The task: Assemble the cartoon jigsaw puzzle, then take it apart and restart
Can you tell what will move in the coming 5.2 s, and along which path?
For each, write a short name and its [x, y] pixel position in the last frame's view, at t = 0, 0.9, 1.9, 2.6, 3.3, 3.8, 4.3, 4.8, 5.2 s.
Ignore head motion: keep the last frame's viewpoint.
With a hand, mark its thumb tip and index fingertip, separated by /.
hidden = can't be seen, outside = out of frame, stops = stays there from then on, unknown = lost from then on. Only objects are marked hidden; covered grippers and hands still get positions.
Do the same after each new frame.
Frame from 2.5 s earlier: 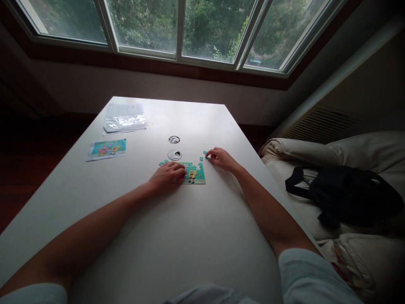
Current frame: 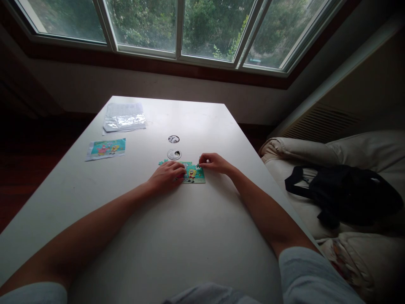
right hand: [200, 166]/[201, 165] [199, 167]/[201, 167] [202, 168]/[200, 168] [204, 158]/[204, 157] [202, 160]/[202, 158] [199, 161]/[199, 160] stops

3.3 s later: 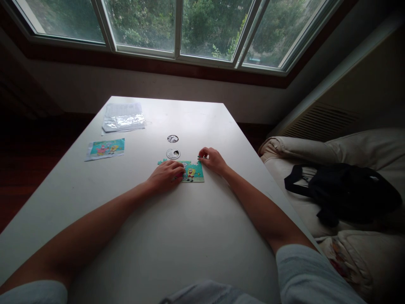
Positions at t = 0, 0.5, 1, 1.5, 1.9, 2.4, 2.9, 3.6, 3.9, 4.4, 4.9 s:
teal jigsaw piece: [200, 158] [197, 161] [197, 162] [197, 163] [197, 163] [197, 162] [198, 162] [195, 164] stops
left hand: [182, 177]/[186, 173] [182, 177]/[186, 173] [182, 176]/[186, 173] [182, 177]/[186, 173] [182, 177]/[186, 174] [182, 177]/[186, 173] [182, 177]/[186, 174] [186, 182]/[190, 175] [190, 188]/[196, 174] stops
right hand: [201, 159]/[201, 157] [198, 161]/[198, 159] [198, 162]/[198, 161] [197, 162]/[198, 163] [197, 161]/[197, 162] [199, 160]/[196, 162] [200, 162]/[198, 163] [195, 167]/[194, 164] stops

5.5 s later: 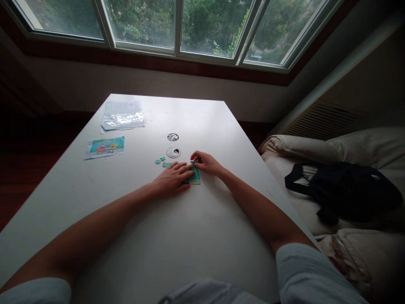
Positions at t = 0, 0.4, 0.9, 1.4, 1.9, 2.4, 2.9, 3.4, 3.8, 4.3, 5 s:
left hand: [190, 186]/[195, 174] [190, 187]/[195, 174] [192, 187]/[196, 173] [188, 181]/[193, 175] [187, 181]/[193, 177] [160, 158]/[161, 156] [158, 162]/[157, 162] [159, 161]/[161, 162] [160, 163]/[157, 164] [159, 164]/[157, 164] [158, 169]/[158, 166]

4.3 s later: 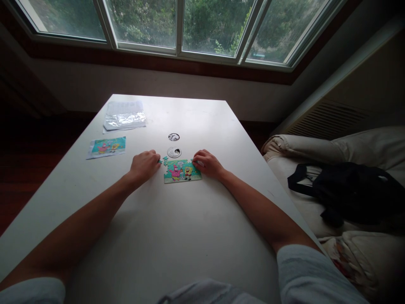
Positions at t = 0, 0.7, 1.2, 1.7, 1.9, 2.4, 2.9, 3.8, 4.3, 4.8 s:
teal jigsaw piece: [161, 161] [162, 164] [171, 162] [182, 163] [190, 157] [189, 161] [190, 160] [191, 161] [191, 162] hidden
left hand: [160, 164]/[157, 164] [159, 169]/[159, 166] [171, 165]/[171, 161] [181, 166]/[179, 166] [183, 171]/[185, 168] [188, 180]/[191, 170] stops
right hand: [195, 164]/[192, 164] [195, 164]/[192, 164] [191, 161]/[190, 162] [187, 165]/[187, 162] [193, 158]/[190, 154] [192, 160]/[191, 160] [192, 160]/[191, 160] [192, 160]/[191, 161] [198, 161]/[192, 162] [211, 154]/[208, 153]

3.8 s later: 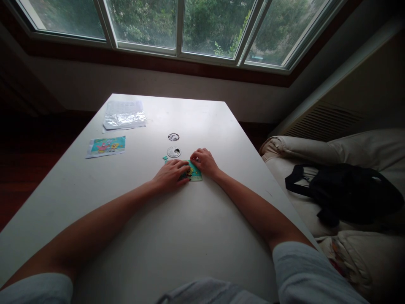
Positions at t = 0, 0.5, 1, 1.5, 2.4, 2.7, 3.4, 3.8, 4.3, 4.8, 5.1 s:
cartoon jigsaw puzzle: [184, 171] [184, 171] [183, 171] [184, 168] [188, 168] [189, 168] [196, 170] stops
teal jigsaw piece: hidden hidden [206, 155] [206, 157] [204, 156] [205, 155] [190, 157] [182, 159] stops
left hand: [189, 180]/[192, 169] [189, 181]/[192, 169] [190, 180]/[192, 168] [187, 176]/[191, 172] [192, 191]/[196, 181] [193, 195]/[197, 183] [196, 202]/[200, 188] [195, 202]/[199, 189] [194, 198]/[200, 184] [188, 189]/[195, 183] [187, 185]/[193, 183]
right hand: [192, 160]/[191, 161] [198, 160]/[192, 162] [210, 154]/[208, 153] [208, 158]/[208, 157] [205, 157]/[203, 157] [207, 153]/[204, 154] [194, 161]/[190, 157] [186, 163]/[183, 161] stops

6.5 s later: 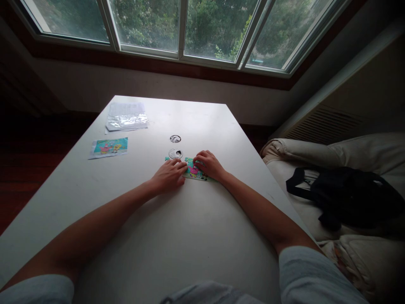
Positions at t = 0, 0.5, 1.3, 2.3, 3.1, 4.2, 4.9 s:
cartoon jigsaw puzzle: [200, 170] [199, 171] [197, 172] [194, 175] [194, 174] [193, 174] [193, 168]
teal jigsaw piece: [167, 159] [167, 158] [171, 159] [179, 165] [179, 165] hidden hidden
left hand: [184, 179]/[190, 170] [167, 159]/[169, 157] [169, 160]/[172, 159] [179, 166]/[179, 167] [179, 167]/[180, 168] [183, 174]/[185, 175] [185, 179]/[190, 169]
right hand: [196, 164]/[194, 163] [200, 161]/[199, 163] [194, 170]/[193, 167] [190, 174]/[189, 170] [191, 174]/[190, 170] [192, 172]/[191, 167] [194, 171]/[193, 162]

